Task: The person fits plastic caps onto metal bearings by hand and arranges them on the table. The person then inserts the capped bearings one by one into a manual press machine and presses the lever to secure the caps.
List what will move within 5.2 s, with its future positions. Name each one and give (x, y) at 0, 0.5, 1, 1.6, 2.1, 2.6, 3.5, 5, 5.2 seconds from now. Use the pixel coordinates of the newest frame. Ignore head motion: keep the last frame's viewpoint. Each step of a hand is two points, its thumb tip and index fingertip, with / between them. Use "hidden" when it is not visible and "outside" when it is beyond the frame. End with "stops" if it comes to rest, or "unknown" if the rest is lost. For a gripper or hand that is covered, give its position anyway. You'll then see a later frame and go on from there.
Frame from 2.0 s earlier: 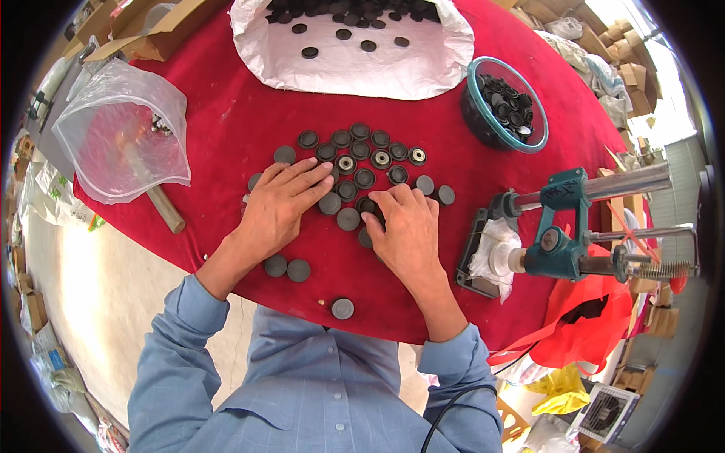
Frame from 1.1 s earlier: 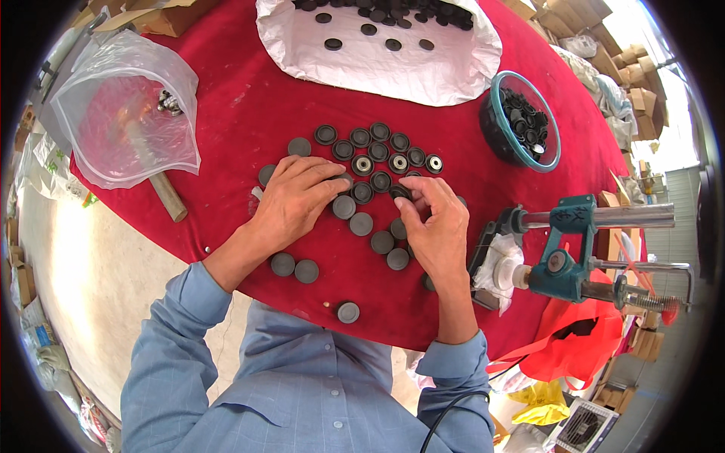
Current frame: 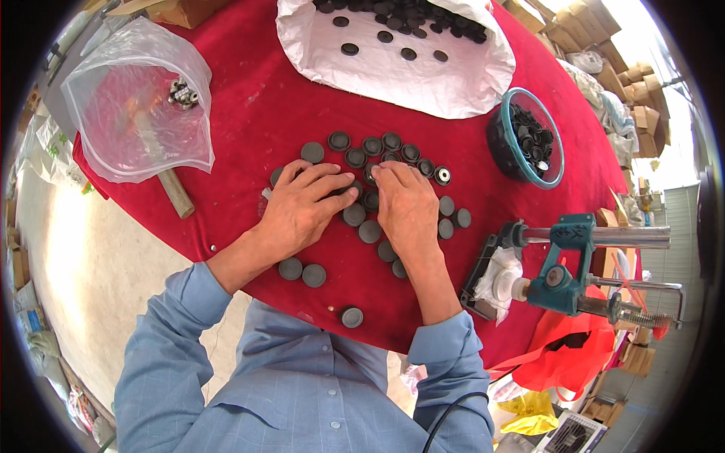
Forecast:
black plastic cap: hidden hidden (430, 190) (439, 175) (443, 175) stops
black plastic cap: (389, 190) (389, 190) (389, 190) (389, 190) (389, 190) (392, 197) (407, 173) hidden (413, 182)
handful of black plastic caps: hidden hidden hidden hidden hidden hidden hidden (398, 186) (463, 169)
left hand: (332, 206)/(351, 194) (329, 205)/(350, 192) (328, 204)/(351, 192) (328, 205)/(351, 193) (329, 204)/(352, 192) (329, 203)/(354, 191) (334, 206)/(353, 193) (320, 188)/(327, 163) (325, 190)/(333, 168)
right hand: (382, 186)/(377, 172) (382, 192)/(381, 177) (427, 190)/(437, 177) (447, 184)/(445, 171) (449, 195)/(448, 171) (393, 203)/(398, 184) (419, 175)/(417, 164) (403, 188)/(404, 171) (462, 164)/(462, 140)

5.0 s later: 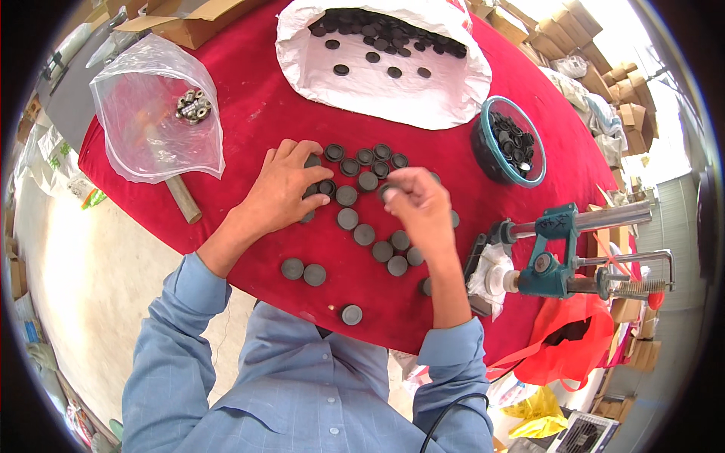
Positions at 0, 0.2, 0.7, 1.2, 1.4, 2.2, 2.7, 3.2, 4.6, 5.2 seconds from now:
handful of black plastic caps: (389, 193) (446, 173) (418, 179) (395, 164) (391, 161) (378, 164) (378, 179) (398, 171) hidden hidden
handful of black plastic caps: (318, 188) (322, 191) (314, 134) (331, 153) (345, 165) (358, 161) (304, 125) (304, 162) hidden hidden
group of dark capped bearings: hidden hidden hidden hidden hidden hidden hidden hidden (361, 224) (376, 220)
left hand: (317, 198)/(323, 174) (321, 199)/(328, 178) (333, 146)/(336, 134) (336, 163)/(337, 145) (340, 177)/(347, 154) (355, 173)/(359, 149) (323, 139)/(326, 124) (320, 180)/(324, 165) (318, 285)/(300, 188) (349, 234)/(328, 155)
right hand: (392, 193)/(393, 178) (445, 168)/(444, 147) (412, 182)/(417, 163) (394, 167)/(400, 150) (384, 165)/(389, 143) (378, 172)/(381, 151) (383, 188)/(372, 165) (395, 182)/(395, 165) (323, 298)/(388, 245) (423, 209)/(457, 187)

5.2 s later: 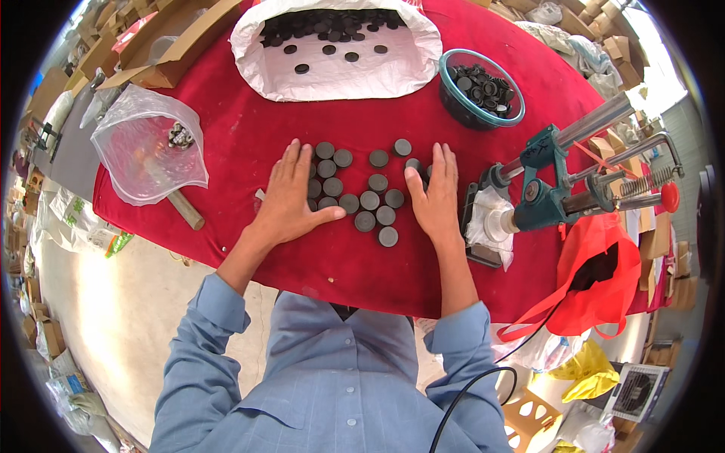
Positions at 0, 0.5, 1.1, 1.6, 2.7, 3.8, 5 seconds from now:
group of dark capped bearings: (360, 193) (371, 186) (373, 186) (369, 189) stops
left hand: (340, 212)/(304, 145) (356, 191)/(349, 145) (368, 236)/(374, 199) (369, 217)/(374, 177) (350, 174)/(353, 142) (308, 182)/(312, 153) (305, 224)/(314, 193)
right hand: (404, 173)/(434, 145) (419, 173)/(420, 149) (420, 204)/(423, 182) (421, 211)/(424, 188) (418, 211)/(423, 189) (417, 212)/(412, 178) (411, 217)/(399, 197)

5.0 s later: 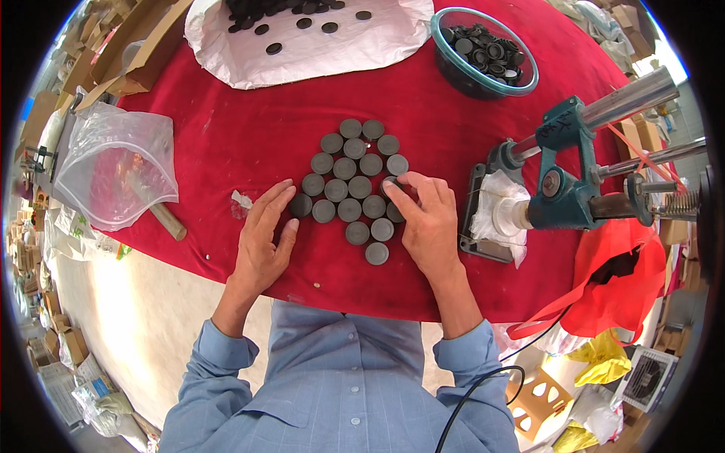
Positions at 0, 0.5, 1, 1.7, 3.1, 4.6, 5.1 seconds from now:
left hand: (289, 222)/(294, 188) (287, 213)/(292, 180) (318, 237)/(306, 187) (336, 241)/(303, 194) (334, 213)/(317, 159) (361, 160)/(368, 123) (362, 161)/(373, 125)
right hand: (408, 206)/(392, 184) (393, 203)/(387, 188) (422, 254)/(432, 220) (392, 246)/(418, 210) (404, 242)/(411, 217) stops

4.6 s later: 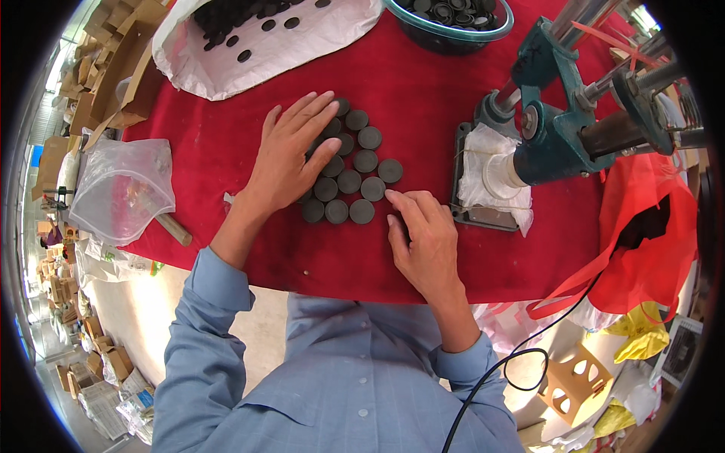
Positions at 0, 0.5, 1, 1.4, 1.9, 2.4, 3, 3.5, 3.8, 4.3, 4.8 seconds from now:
group of dark capped bearings: (346, 165) (346, 165) (342, 163) (357, 155) (354, 156) (365, 163) (357, 163) stops
dark capped bearing: hidden hidden (345, 205) (368, 202) (361, 213) (361, 213) (361, 213) (361, 213) (361, 213) (361, 213) (391, 241)
left hand: (334, 143)/(335, 105) (339, 143)/(344, 105) (337, 222)/(303, 135) (374, 217)/(326, 133) (334, 119)/(322, 85) (362, 135)/(353, 96) (346, 148)/(346, 104) (348, 143)/(347, 98) (358, 137)/(358, 91) (358, 233)/(343, 209) (403, 245)/(392, 215)
right hand: (393, 218)/(391, 193) (397, 217)/(395, 191) (391, 219)/(419, 168) (393, 199)/(415, 148) (420, 222)/(426, 187) (423, 223)/(427, 188) (411, 237)/(416, 202) (410, 232)/(417, 200) (413, 222)/(418, 194) (411, 219)/(417, 191) (425, 221)/(431, 194)

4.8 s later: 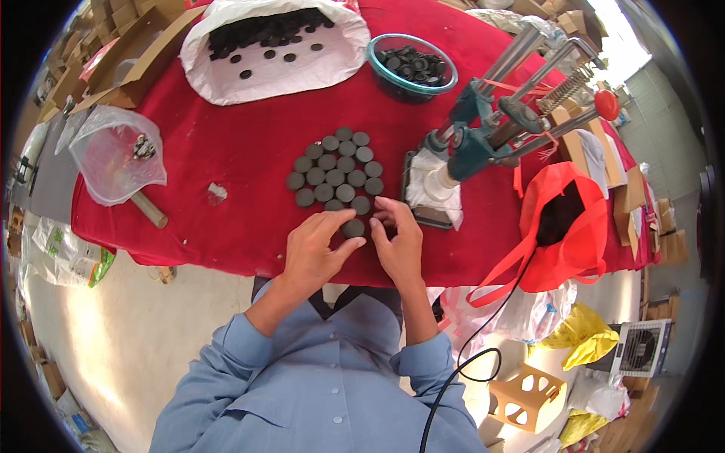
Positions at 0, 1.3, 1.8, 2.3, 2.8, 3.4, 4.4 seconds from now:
press lever with red knob: (566, 126) (525, 214) (549, 188) (550, 177) (517, 208) (550, 169) (549, 163)
dark capped bearing: (352, 229) (359, 187) (414, 188) (456, 184) stops
dark capped bearing: hidden hidden (368, 170) (368, 170) (365, 173) (426, 185) (477, 197)
dark capped bearing: hidden hidden hidden (344, 212) (344, 212) (344, 212) (419, 188)
left hand: (359, 238)/(353, 210) (366, 210)/(371, 188) (414, 201)/(412, 161) (430, 194)/(422, 150) (366, 190)/(373, 173) (430, 196)/(429, 160) (418, 200)/(418, 160)
right hand: (375, 223)/(380, 200) (543, 286)/(535, 281) (606, 225)/(585, 207) (610, 195)/(592, 182) (539, 290)/(527, 275) (617, 176)/(595, 166) (621, 159)/(593, 147)

